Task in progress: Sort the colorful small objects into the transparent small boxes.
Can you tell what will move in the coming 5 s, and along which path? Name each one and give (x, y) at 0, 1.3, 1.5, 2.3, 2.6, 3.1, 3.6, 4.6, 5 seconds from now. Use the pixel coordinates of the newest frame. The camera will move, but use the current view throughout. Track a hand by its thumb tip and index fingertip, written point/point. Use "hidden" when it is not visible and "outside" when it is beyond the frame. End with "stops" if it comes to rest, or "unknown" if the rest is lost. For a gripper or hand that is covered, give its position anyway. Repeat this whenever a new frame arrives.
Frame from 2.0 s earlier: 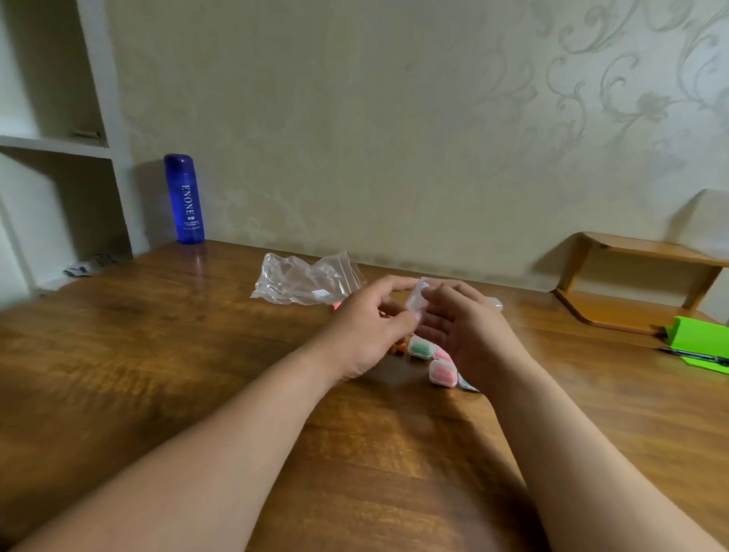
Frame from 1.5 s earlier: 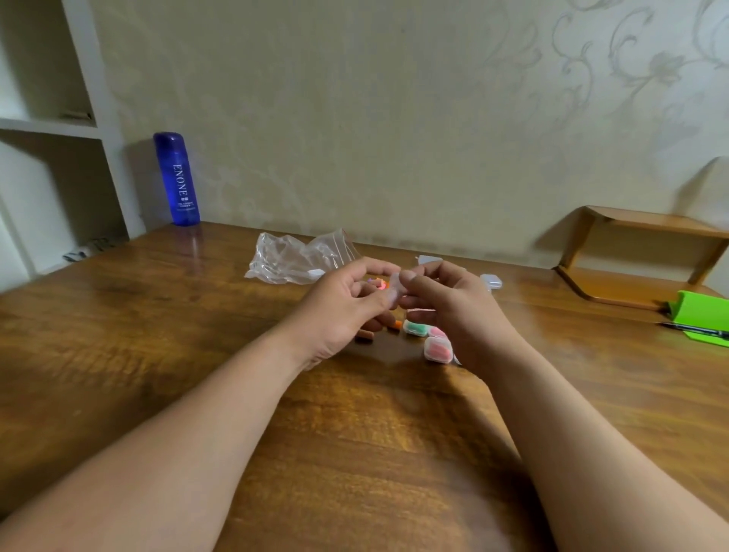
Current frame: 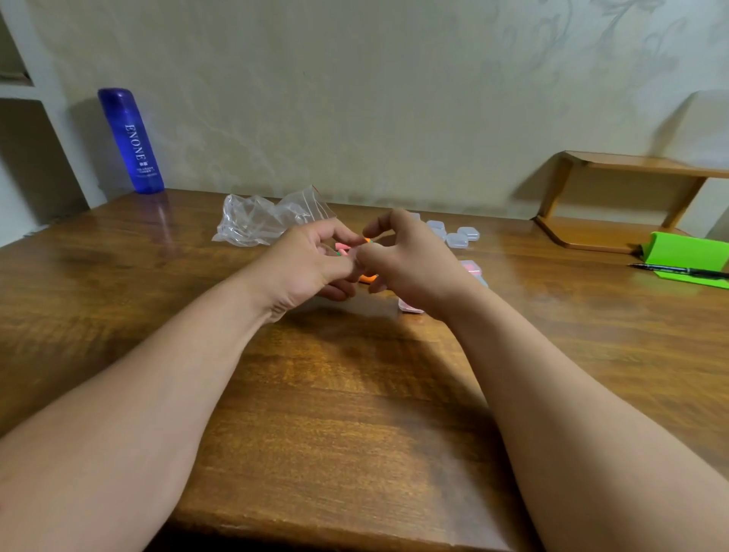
small clear plastic box: (357, 257) (355, 234) (354, 229) (293, 233) (302, 238) (311, 241) (320, 239) (312, 238) (313, 238)
orange foam earplug: hidden hidden hidden (363, 245) (363, 245) (360, 234) (322, 223) (314, 254) (315, 255)
orange foam earplug: (367, 279) (367, 279) (367, 279) (367, 279) (367, 279) (367, 279) (367, 279) (365, 279) (365, 254)
left hand: (356, 266)/(363, 251) (336, 223)/(352, 223) (345, 236)/(355, 228) (282, 213)/(314, 219) (290, 217)/(321, 226) (302, 222)/(331, 232) (311, 220)/(339, 227) (306, 218)/(334, 227) (306, 219)/(334, 229)
right hand: (361, 254)/(368, 238) (381, 231)/(371, 228) (380, 215)/(387, 228) (378, 224)/(373, 227) (380, 230)/(371, 222) (368, 224)/(366, 227) (339, 225)/(336, 223) (359, 267)/(361, 259) (370, 254)/(372, 253)

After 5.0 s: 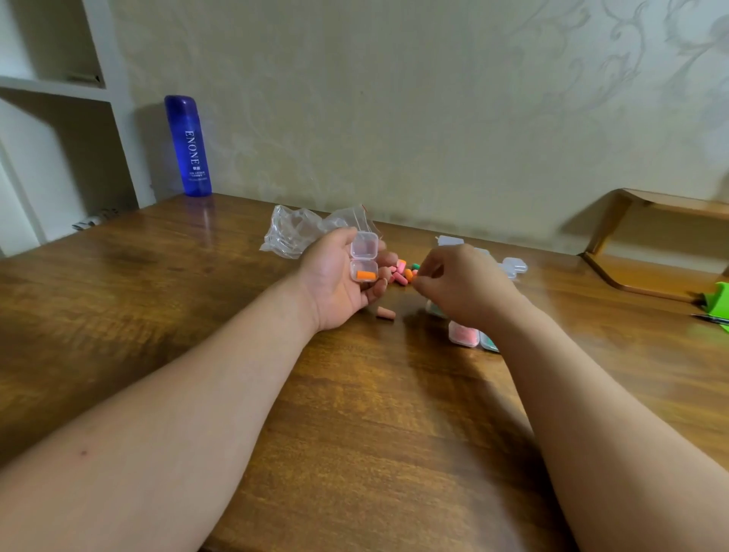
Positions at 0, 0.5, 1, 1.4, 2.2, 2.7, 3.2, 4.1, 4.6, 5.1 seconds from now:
small clear plastic box: (364, 257) (376, 262) (375, 254) (378, 256) (383, 260) (425, 265) (435, 317) (439, 327) stops
orange foam earplug: (415, 279) (376, 260) (371, 268) (377, 269) hidden hidden hidden hidden hidden hidden
left hand: (359, 238)/(386, 250) (369, 236)/(401, 252) (369, 236)/(401, 250) (365, 222)/(407, 247) (390, 257)/(398, 253) (405, 239)/(414, 246) (376, 232)/(378, 234) (371, 225)/(384, 243) (371, 207)/(389, 232) (376, 216)/(389, 233)
right hand: (419, 278)/(420, 277) (385, 255)/(380, 255) (379, 257)/(374, 257) (402, 225)/(392, 252) (404, 251)/(415, 208) (419, 271)/(413, 247) (427, 323)/(417, 306) (460, 260)/(451, 264) (466, 259)/(458, 246) (448, 263)/(447, 247)

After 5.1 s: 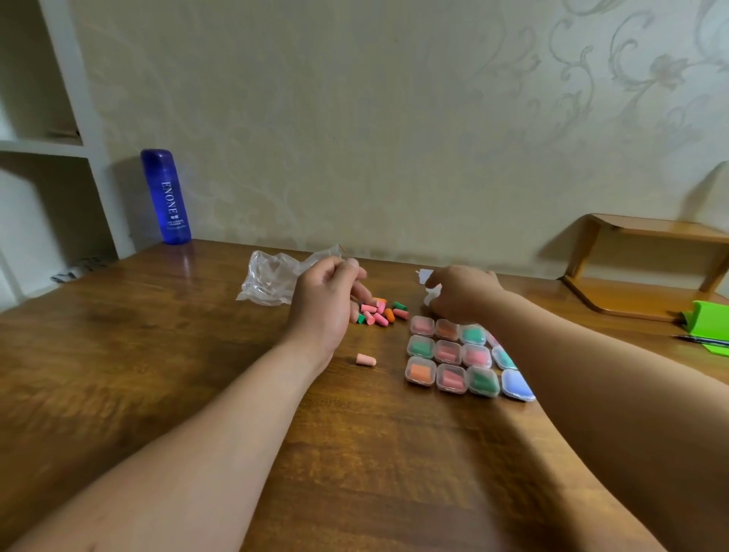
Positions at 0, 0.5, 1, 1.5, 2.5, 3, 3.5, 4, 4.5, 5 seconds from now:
small clear plastic box: (433, 296) (405, 263) (393, 310) (403, 320) (404, 318) (385, 332) (293, 296) (305, 300) (318, 300) (336, 307)
pink foam earplug: hidden hidden hidden hidden hidden hidden (377, 323) (374, 318) (408, 273) (341, 307)
left hand: (349, 262)/(364, 277) (368, 274)/(373, 284) (392, 315)/(395, 294) (396, 327)/(402, 300) (395, 342)/(404, 312) (383, 290)/(417, 323) (292, 270)/(326, 280) (312, 281)/(334, 292) (316, 282)/(347, 286) (330, 285)/(368, 293)
right hand: (428, 298)/(427, 282) (403, 265)/(404, 253) (399, 297)/(397, 296) (403, 303)/(410, 314) (428, 291)/(418, 295) (410, 294)/(397, 296) (412, 305)/(404, 306) (386, 313)/(386, 314) (411, 271)/(414, 278) (352, 306)/(344, 303)

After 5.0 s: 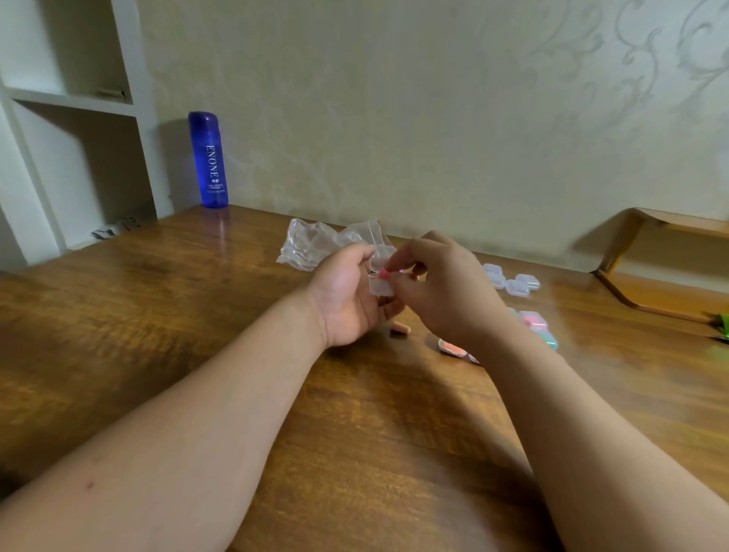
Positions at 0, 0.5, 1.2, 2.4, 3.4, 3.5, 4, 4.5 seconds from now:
small clear plastic box: (382, 272) (375, 269) (369, 263) (379, 265) (378, 280) (380, 283) (384, 282) (393, 282)
pink foam earplug: (384, 274) (374, 287) (370, 281) hidden (377, 288) hidden hidden hidden
pink foam earplug: hidden hidden (406, 284) (372, 275) hidden hidden hidden hidden
left hand: (373, 253)/(408, 265) (368, 251)/(396, 264) (366, 248)/(391, 258) (376, 251)/(393, 267) (372, 240)/(412, 268) (376, 247)/(411, 273) (396, 276)/(401, 278) (406, 275)/(420, 277)
right hand: (394, 274)/(386, 271) (434, 255)/(419, 253) (410, 280)/(416, 282) (380, 271)/(397, 279) (387, 270)/(387, 270) (379, 291)/(384, 279) (419, 267)/(425, 229) (407, 276)/(402, 253)

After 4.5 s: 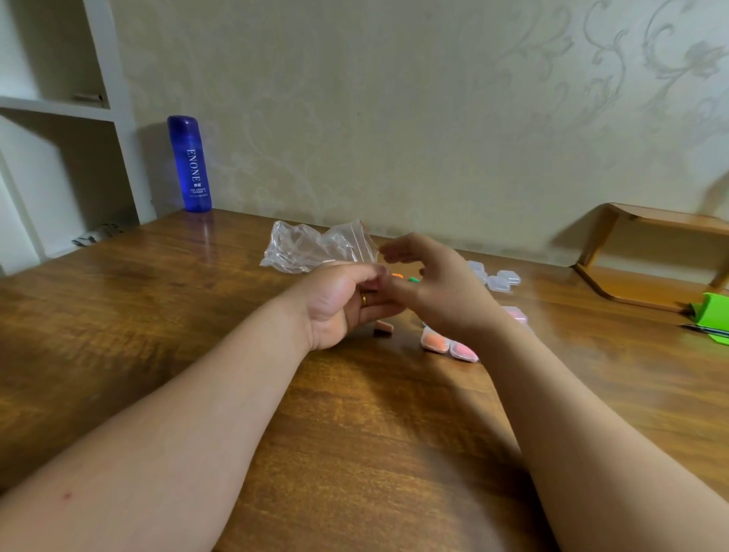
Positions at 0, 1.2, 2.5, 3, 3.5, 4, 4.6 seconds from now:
small clear plastic box: (374, 281) (430, 289) (406, 301) stops
small clear plastic box: hidden hidden (448, 265) (440, 252) (431, 270) (435, 279) (423, 284)
left hand: (387, 275)/(400, 276) (376, 230)/(382, 227) (356, 237)/(371, 230) (369, 240)/(379, 235) (430, 257)/(432, 263) (439, 285)/(440, 269) (418, 290)/(429, 273)
right hand: (387, 275)/(383, 253) (421, 289)/(422, 272) (458, 270)/(446, 252) (436, 256)/(437, 242) (427, 277)/(430, 254) (445, 265)/(442, 273) (442, 279)/(444, 279)

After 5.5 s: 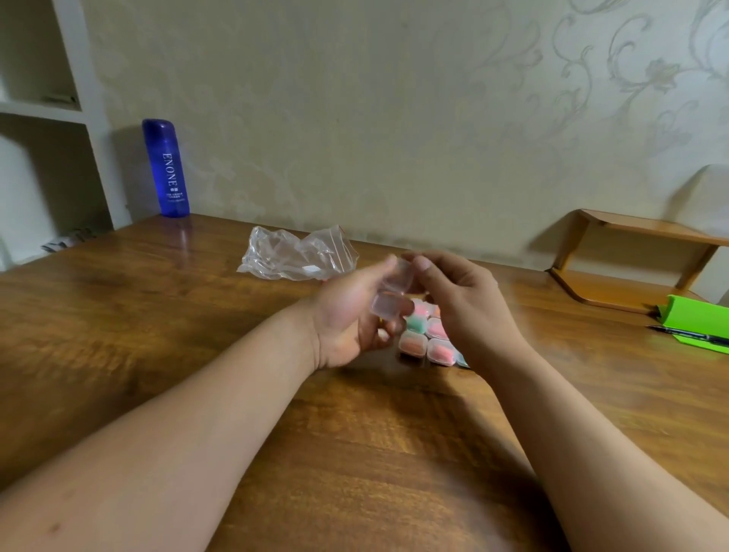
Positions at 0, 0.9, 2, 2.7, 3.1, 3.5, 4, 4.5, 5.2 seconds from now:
small clear plastic box: (392, 290) (310, 257) (342, 267) (347, 267) (319, 257) (313, 258) (321, 258) (354, 276) (360, 276)
pink foam earplug: hidden (364, 295) (388, 259) (341, 287) (317, 275) (313, 276) (319, 276) (353, 293) (357, 296)
pink foam earplug: hidden hidden hidden hidden (364, 289) (364, 289) (360, 279) (356, 264) (358, 287)
left hand: (397, 258)/(422, 285) (302, 236)/(336, 250) (334, 241)/(363, 260) (337, 245)/(372, 266) (310, 237)/(341, 249) (303, 239)/(334, 252) (313, 240)/(340, 253) (356, 258)/(382, 273) (352, 245)/(385, 272)
right hand: (421, 264)/(406, 260) (396, 271)/(386, 265) (395, 254)/(391, 252) (347, 285)/(339, 278) (405, 250)/(393, 244) (374, 278)/(364, 272) (363, 281)/(375, 288) (367, 265)/(362, 262) (383, 248)/(376, 265)

